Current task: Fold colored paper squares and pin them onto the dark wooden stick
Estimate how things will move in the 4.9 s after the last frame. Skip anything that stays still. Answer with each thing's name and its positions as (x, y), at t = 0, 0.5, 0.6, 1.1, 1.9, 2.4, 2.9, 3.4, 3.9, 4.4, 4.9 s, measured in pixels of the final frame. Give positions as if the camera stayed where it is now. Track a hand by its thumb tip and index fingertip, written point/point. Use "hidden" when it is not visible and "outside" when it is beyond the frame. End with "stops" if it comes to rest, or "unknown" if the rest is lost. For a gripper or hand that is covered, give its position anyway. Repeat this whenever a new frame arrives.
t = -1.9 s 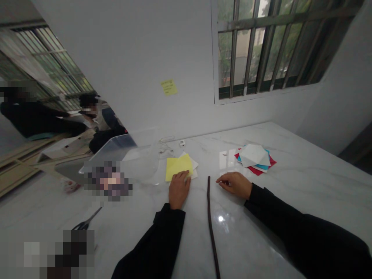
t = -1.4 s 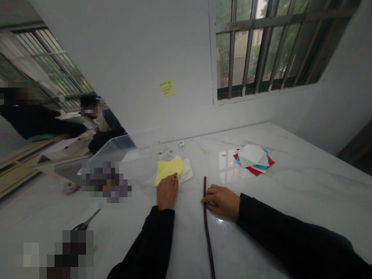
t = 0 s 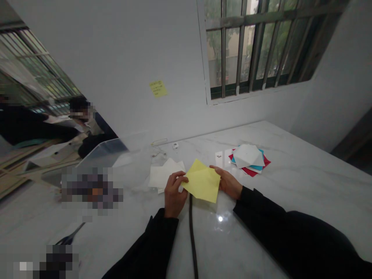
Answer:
yellow paper square: (202, 181) (203, 179) (203, 178) (197, 182) (202, 186) (202, 187) (205, 188) (206, 189) (206, 189) (205, 192) (205, 194)
left hand: (186, 185)/(188, 184) (190, 179)/(186, 170) (192, 180)/(185, 170) (194, 183)/(191, 177) (197, 184)/(199, 184) (199, 185)/(199, 186) (202, 187)/(203, 189) (202, 187)/(203, 189) (201, 186)/(202, 187) (196, 183)/(197, 184) (192, 181)/(193, 184)
right hand: (215, 170)/(209, 169) (210, 181)/(212, 175) (210, 182)/(213, 176) (216, 172)/(210, 180) (208, 182)/(207, 186) (207, 185)/(205, 187) (207, 188)/(204, 187) (207, 188)/(203, 187) (206, 189)/(203, 188) (205, 192)/(203, 190) (205, 194)/(203, 192)

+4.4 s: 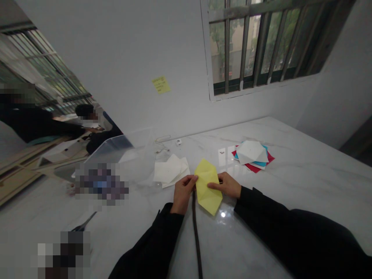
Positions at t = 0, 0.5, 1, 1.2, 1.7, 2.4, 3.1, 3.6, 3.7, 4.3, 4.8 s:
yellow paper square: (208, 186) (208, 188) (208, 188) (208, 188) (208, 186) (208, 186) (211, 194) (206, 187) (205, 186) (211, 194) (210, 195)
left hand: (199, 177)/(199, 179) (195, 176)/(196, 179) (196, 176)/(198, 178) (197, 176)/(197, 180) (202, 180)/(198, 188) (207, 186)/(209, 185) (209, 193)/(211, 189) (205, 186)/(206, 183) (204, 185)/(205, 182) (211, 192)/(212, 188) (210, 191)/(211, 189)
right hand: (208, 186)/(205, 184) (208, 188)/(206, 187) (208, 188)/(206, 187) (208, 188)/(206, 186) (208, 185)/(206, 183) (209, 186)/(207, 185) (215, 175)/(210, 180) (211, 188)/(215, 198) (211, 188)/(217, 199) (211, 183)/(209, 183) (209, 191)/(208, 187)

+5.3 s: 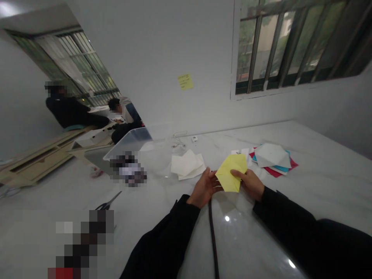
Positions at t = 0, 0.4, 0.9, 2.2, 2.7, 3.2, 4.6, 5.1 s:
left hand: (211, 169)/(224, 174) (226, 180)/(225, 172) (225, 178)/(224, 177) (225, 179)/(223, 179) (215, 171)/(218, 178) (229, 180)/(228, 182) (232, 184)/(233, 187) (225, 176)/(224, 175)
right hand: (231, 172)/(228, 171) (231, 170)/(229, 170) (227, 176)/(224, 176) (227, 178)/(224, 178) (229, 174)/(228, 175) (230, 173)/(230, 178) (231, 170)/(234, 178) (226, 176)/(226, 179)

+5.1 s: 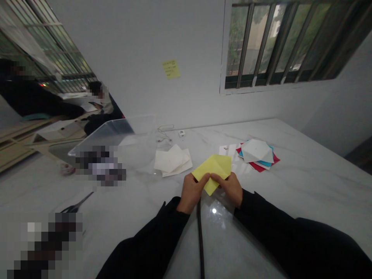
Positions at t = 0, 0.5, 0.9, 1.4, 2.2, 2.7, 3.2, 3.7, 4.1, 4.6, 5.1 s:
yellow paper square: (212, 172) (207, 178) (208, 180) (209, 175) (209, 180) (202, 174) (200, 172) (198, 173) (197, 173) (201, 174) (198, 171)
left hand: (210, 174)/(210, 172) (208, 176)/(209, 174) (210, 178)/(211, 175) (208, 173)/(210, 173) (209, 177)/(211, 179) (203, 170)/(204, 174) (201, 170)/(200, 173) (199, 171)/(199, 174) (197, 172)/(198, 173) (201, 171)/(202, 173) (198, 170)/(199, 170)
right hand: (212, 174)/(212, 176) (216, 171)/(211, 175) (212, 177)/(208, 178) (212, 172)/(208, 172) (216, 164)/(215, 178) (210, 175)/(212, 190) (209, 177)/(210, 190) (209, 177)/(209, 190) (224, 155)/(222, 153) (225, 150)/(224, 148) (226, 149)/(224, 149)

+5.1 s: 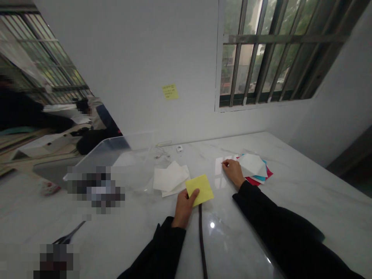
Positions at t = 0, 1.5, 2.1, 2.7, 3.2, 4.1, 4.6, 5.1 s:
yellow paper square: (200, 190) (212, 195) (214, 199) (214, 197) (216, 198) (217, 200) (228, 184) (225, 195)
dark wooden stick: (201, 235) (201, 235) (201, 235) (201, 235) (201, 235) (201, 235) (201, 235) (187, 231)
small dark pin: (222, 163) hidden hidden hidden hidden hidden (228, 184) hidden
left hand: (200, 189)/(200, 189) (211, 194)/(211, 193) (215, 197)/(215, 197) (217, 198)/(217, 196) (218, 199)/(218, 197) (218, 200)/(217, 197) (205, 201)/(201, 188) (209, 199)/(208, 190)
right hand: (224, 164)/(222, 164) (224, 193)/(223, 193) (219, 199)/(217, 199) (219, 199)/(219, 198) (219, 199)/(217, 187) (219, 201)/(215, 196) (229, 185)/(226, 181) (225, 193)/(224, 193)

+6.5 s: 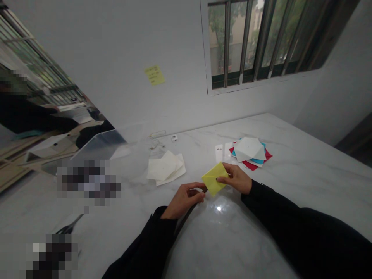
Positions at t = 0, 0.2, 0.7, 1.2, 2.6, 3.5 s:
yellow paper square: (215, 179) (215, 174) (204, 164) (205, 164) (211, 170) (204, 165)
small dark pin: (216, 179) (216, 173) (205, 164) (205, 164) (211, 170) (204, 164)
left hand: (206, 195)/(209, 188) (204, 190)/(206, 185) (198, 182)/(198, 177) (199, 182)/(198, 179) (202, 187)/(201, 183) (198, 183)/(196, 180)
right hand: (218, 181)/(215, 172) (219, 175)/(219, 158) (242, 244)/(238, 251) (226, 164)/(227, 155) (228, 169)/(223, 157) (226, 173)/(222, 159)

